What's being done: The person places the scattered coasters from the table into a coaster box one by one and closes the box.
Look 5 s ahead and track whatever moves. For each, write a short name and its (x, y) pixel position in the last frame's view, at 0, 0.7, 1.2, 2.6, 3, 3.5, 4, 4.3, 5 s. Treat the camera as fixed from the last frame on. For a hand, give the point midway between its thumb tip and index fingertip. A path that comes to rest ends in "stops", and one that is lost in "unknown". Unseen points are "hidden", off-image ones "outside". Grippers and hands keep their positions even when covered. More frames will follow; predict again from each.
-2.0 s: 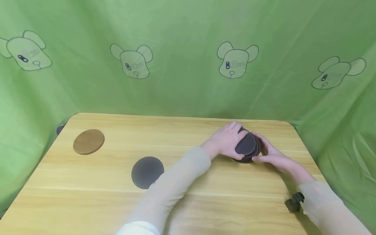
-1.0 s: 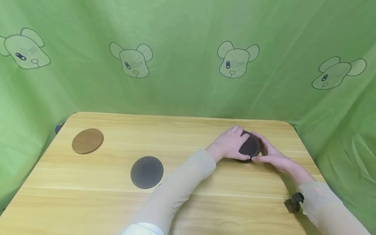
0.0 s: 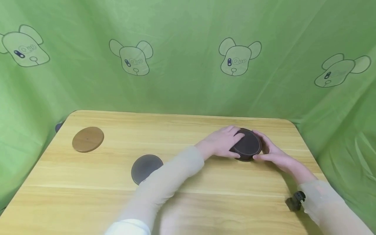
dark round coaster: (147, 170) (147, 170) (147, 170) (147, 170) (147, 170) (152, 172) (152, 172) (153, 172) (162, 162)
left hand: (250, 144) (232, 141) (211, 141) (164, 170) (163, 174) (162, 173) (162, 170) (164, 171) (171, 161)

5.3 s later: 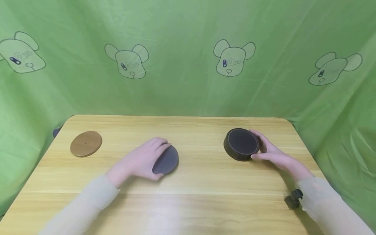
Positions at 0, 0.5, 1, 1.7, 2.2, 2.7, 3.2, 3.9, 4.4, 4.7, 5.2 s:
dark round coaster: (163, 159) (177, 153) (195, 145) (214, 141) (228, 139) (239, 139) (242, 141) stops
left hand: (176, 158) (189, 152) (206, 144) (225, 141) (238, 139) (249, 139) (252, 141) (254, 142) (255, 142) (255, 143) (248, 141)

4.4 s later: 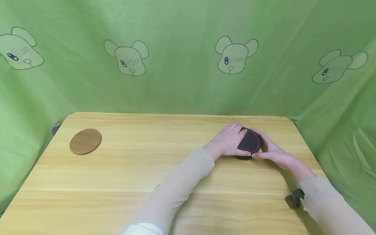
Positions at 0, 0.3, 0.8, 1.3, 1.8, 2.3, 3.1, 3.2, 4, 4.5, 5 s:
left hand: (256, 141) (256, 142) (249, 140) (234, 136) (218, 133) (199, 129) (159, 130) (155, 131) (128, 136) (113, 139) (103, 140)

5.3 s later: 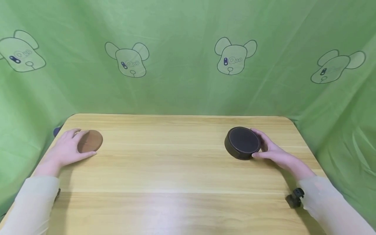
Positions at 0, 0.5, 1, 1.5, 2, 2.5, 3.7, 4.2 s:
round brown wooden lid: (88, 142) (88, 143) (88, 143) (90, 142) (104, 142) (122, 141) (157, 137) (173, 136)
left hand: (103, 141) (102, 141) (102, 141) (104, 140) (118, 141) (134, 140) (169, 137) (184, 135)

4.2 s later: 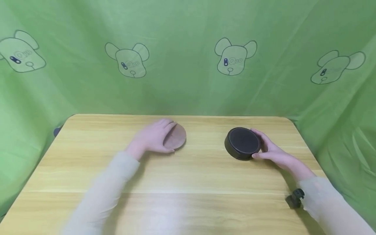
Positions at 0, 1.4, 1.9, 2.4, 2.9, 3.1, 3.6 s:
round brown wooden lid: (173, 136) (222, 140) (236, 140) (242, 139) (246, 141) stops
left hand: (184, 136) (232, 139) (245, 139) (252, 139) stops

